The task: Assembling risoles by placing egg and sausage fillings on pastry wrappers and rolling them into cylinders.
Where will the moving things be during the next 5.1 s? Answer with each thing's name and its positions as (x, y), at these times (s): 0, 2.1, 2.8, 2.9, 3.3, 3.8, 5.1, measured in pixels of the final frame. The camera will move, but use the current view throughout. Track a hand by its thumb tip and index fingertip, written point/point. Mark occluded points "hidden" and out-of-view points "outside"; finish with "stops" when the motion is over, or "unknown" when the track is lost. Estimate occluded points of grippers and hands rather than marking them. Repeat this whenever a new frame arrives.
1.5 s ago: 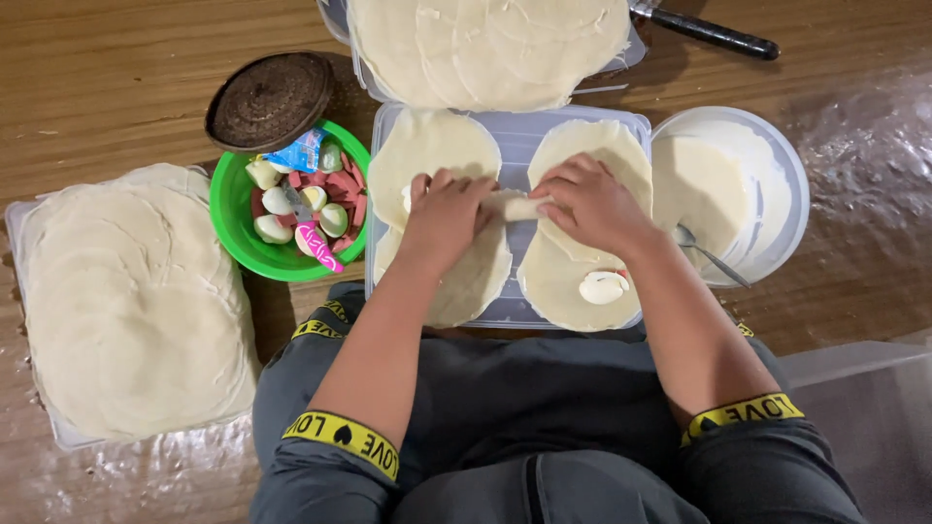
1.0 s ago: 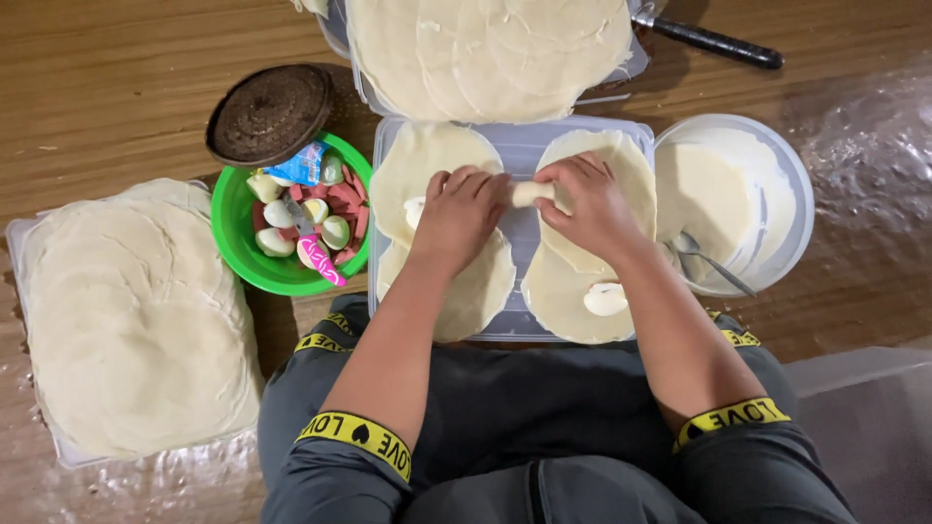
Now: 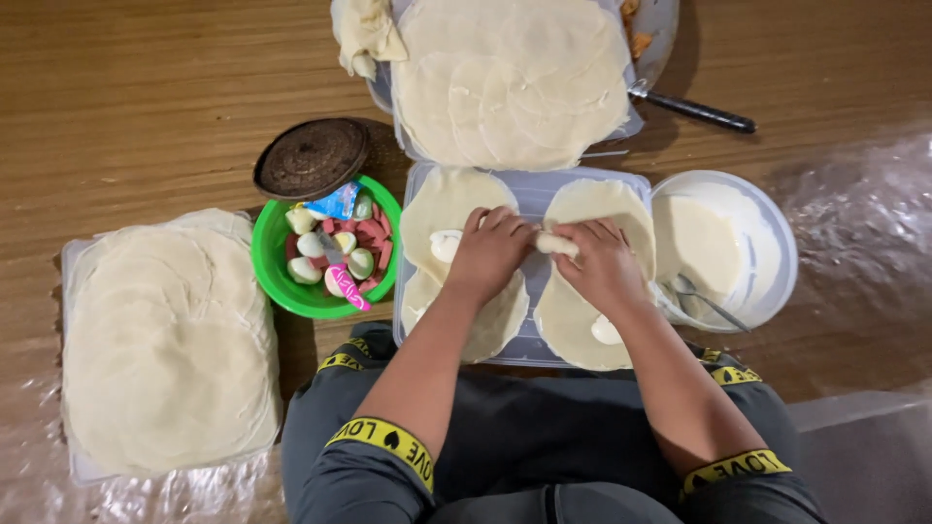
rolled risole: (550, 243) (762, 498) hidden hidden hidden hidden hidden
left hand: (533, 247)/(529, 235) (362, 299)/(364, 296) (443, 272)/(434, 264) (439, 264)/(428, 261) (428, 258)/(417, 249) (401, 225)/(391, 218) (439, 249)/(436, 230)
right hand: (559, 258)/(557, 230) (766, 516)/(767, 500) (508, 277)/(506, 270) (473, 286)/(479, 271) (464, 244)/(466, 238) (420, 247)/(414, 229) (464, 240)/(457, 235)

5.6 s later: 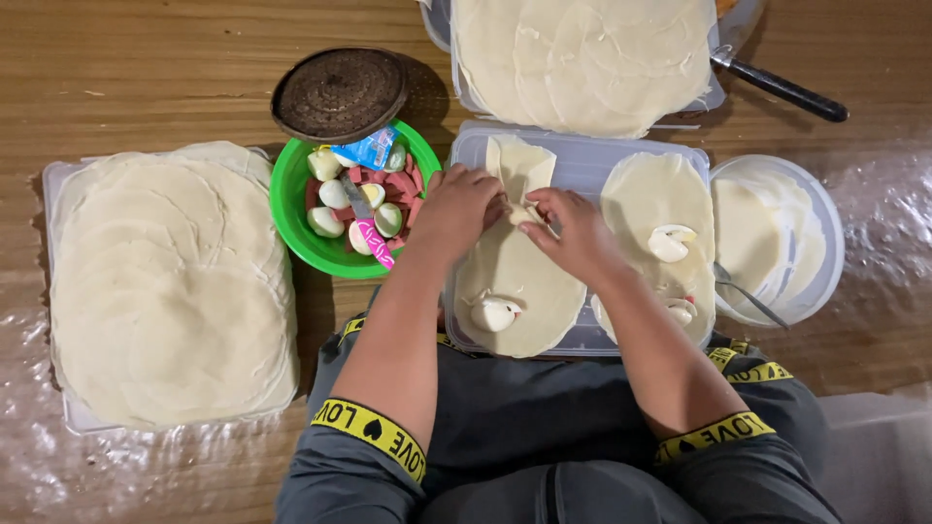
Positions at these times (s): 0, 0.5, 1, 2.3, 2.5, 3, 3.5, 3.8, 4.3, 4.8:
pastry wrapper with egg and sausage filling: (518, 186) (516, 195) (512, 201) (521, 179) (522, 173) (540, 158) (584, 226) (622, 259) (831, 466) (744, 490)
left hand: (505, 212)/(495, 200) (522, 253)/(524, 230) (497, 221)/(497, 204) (508, 188)/(509, 157) (506, 169)/(501, 155) (549, 185)/(551, 138) (611, 228)/(649, 218) (697, 320)/(739, 284) unknown
right hand: (527, 225)/(530, 202) (543, 191)/(554, 186) (530, 239)/(533, 213) (547, 191)/(545, 169) (554, 176)/(550, 159) (557, 168)/(567, 121) (626, 318)/(656, 227) (725, 319)/(738, 275) (850, 506)/(867, 494) (766, 521)/(766, 498)

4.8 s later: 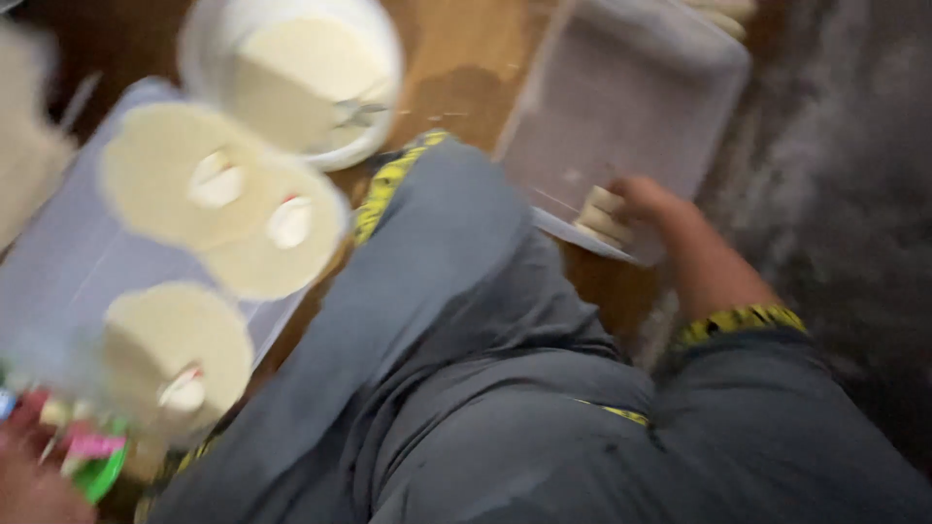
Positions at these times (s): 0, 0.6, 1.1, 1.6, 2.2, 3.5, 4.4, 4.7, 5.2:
pastry wrapper with egg and sausage filling: (176, 354) (162, 332) (153, 343) (138, 346) (146, 332) (153, 333) (158, 321) (174, 307) (167, 310)
left hand: (36, 436)/(5, 411) (193, 403)/(163, 397) (159, 398)/(153, 401) (132, 402)/(134, 410) (131, 390)/(136, 390) (180, 364)/(165, 357) (164, 348)/(147, 338) (137, 314)/(153, 319) (159, 340)/(140, 324)
right hand: (623, 219)/(613, 201) (223, 385)/(209, 375) (159, 356)/(152, 354) (143, 410)/(112, 405) (236, 332)/(213, 324) (163, 380)/(145, 368) (193, 336)/(157, 327) (180, 310)/(164, 304) (196, 313)/(157, 300)

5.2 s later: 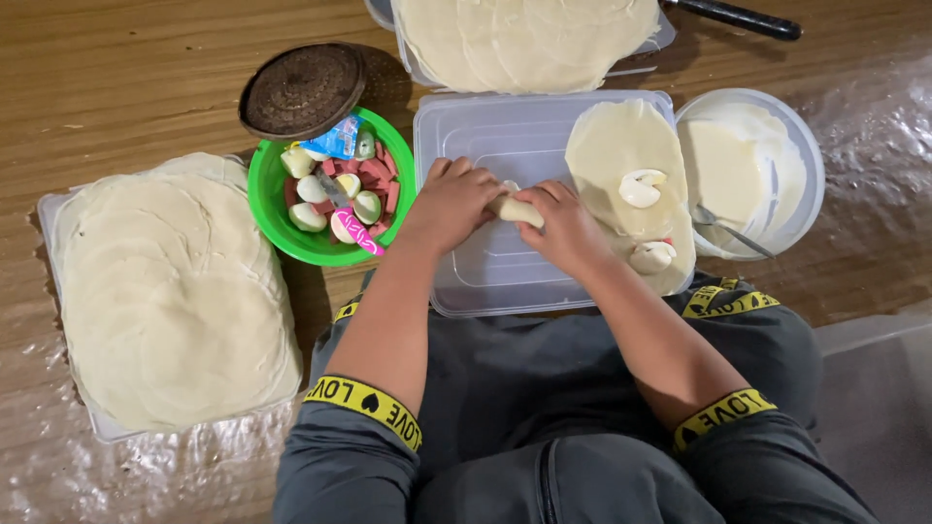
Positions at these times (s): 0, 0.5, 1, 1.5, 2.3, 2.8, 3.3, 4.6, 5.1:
pastry wrapper with egg and sausage filling: (514, 210) (516, 206) (537, 190) (527, 208) (824, 294) (844, 436) (843, 426) hidden hidden
left hand: (492, 221)/(493, 202) (492, 211)/(493, 192) (529, 217)/(533, 178) (509, 182)/(549, 175) (263, 130)/(245, 117) (456, 241)/(447, 213) (513, 281)/(522, 270) (601, 228)/(595, 220) (597, 187)/(596, 181)
right hand: (525, 228)/(519, 199) (537, 220)/(532, 196) (551, 202)/(552, 168) (520, 297)/(534, 179) (847, 302)/(811, 257) (838, 447)/(847, 427) (850, 438)/(858, 413) (654, 227)/(662, 226) (626, 211)/(620, 190)

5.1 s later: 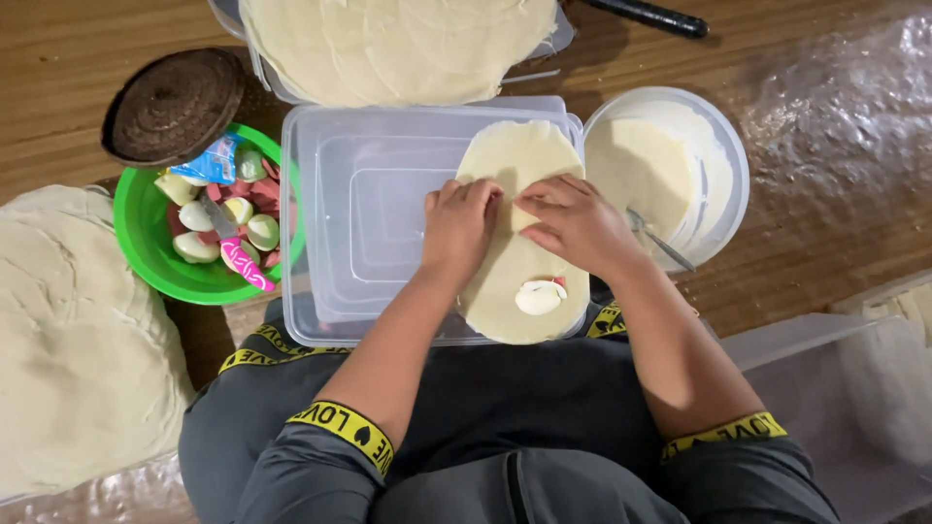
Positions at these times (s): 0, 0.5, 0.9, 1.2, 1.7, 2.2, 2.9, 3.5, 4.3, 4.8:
pastry wrapper with egg and sausage filling: (520, 178) (519, 178) (541, 175) (541, 174) (531, 178) (528, 180) (532, 163) (537, 158) (551, 170) (571, 208)
left hand: (500, 203)/(498, 197) (477, 215)/(484, 216) (551, 258)/(554, 210) (572, 261)/(566, 210) (500, 179)/(493, 179) (526, 222)/(522, 208) (513, 175)/(508, 157) (512, 176)/(505, 151) (564, 191)/(560, 135) (500, 234)/(607, 215)
right hand: (527, 228)/(518, 207) (573, 225)/(568, 182) (593, 208)/(590, 202) (606, 220)/(594, 199) (568, 205)/(560, 204) (544, 218)/(544, 197) (572, 172)/(567, 159) (560, 177)/(549, 150) (592, 219)/(591, 125) (602, 243)/(630, 175)

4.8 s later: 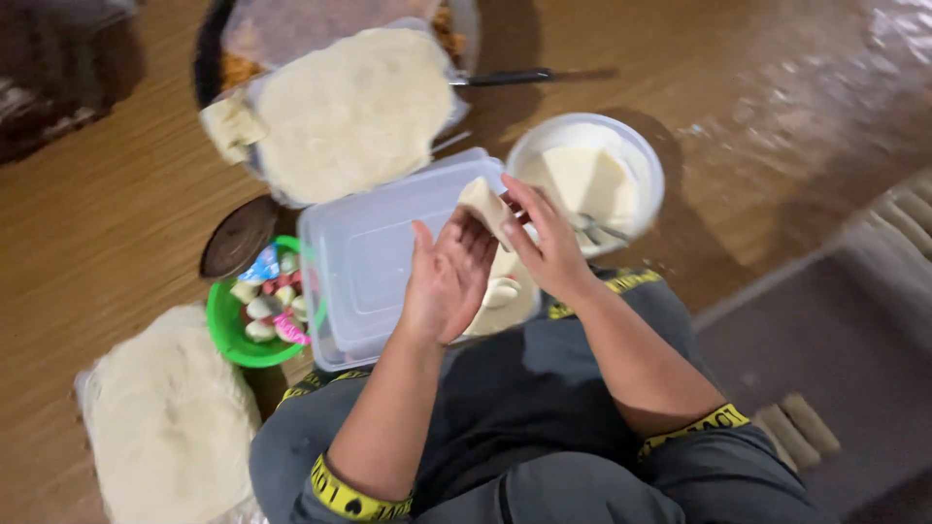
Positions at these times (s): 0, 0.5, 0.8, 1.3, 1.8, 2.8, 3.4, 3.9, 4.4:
pastry wrapper with egg and sausage filling: (488, 210) (841, 315) (860, 407) hidden hidden hidden hidden hidden hidden
pastry wrapper with egg and sausage filling: (497, 295) (497, 295) (497, 295) (502, 278) (489, 273) (491, 266) stops
metal spoon: (603, 229) (603, 229) (603, 229) (603, 229) (603, 229) (598, 244) (614, 204) (578, 234) (578, 234)
left hand: (409, 224)/(476, 198) (436, 294)/(439, 263) (454, 301)/(462, 285) (503, 344)/(491, 320) (502, 327)/(492, 318) (501, 329)/(489, 317) (498, 316)/(487, 315) (493, 308)/(484, 307) (482, 304)/(467, 287)
right hand: (504, 225)/(504, 174) (830, 343)/(849, 311) (864, 427)/(871, 404) (767, 286)/(767, 262) (528, 285)/(504, 284) (613, 251)/(614, 243) (633, 213)/(630, 211) (537, 302)/(537, 292) (499, 296)/(489, 282)

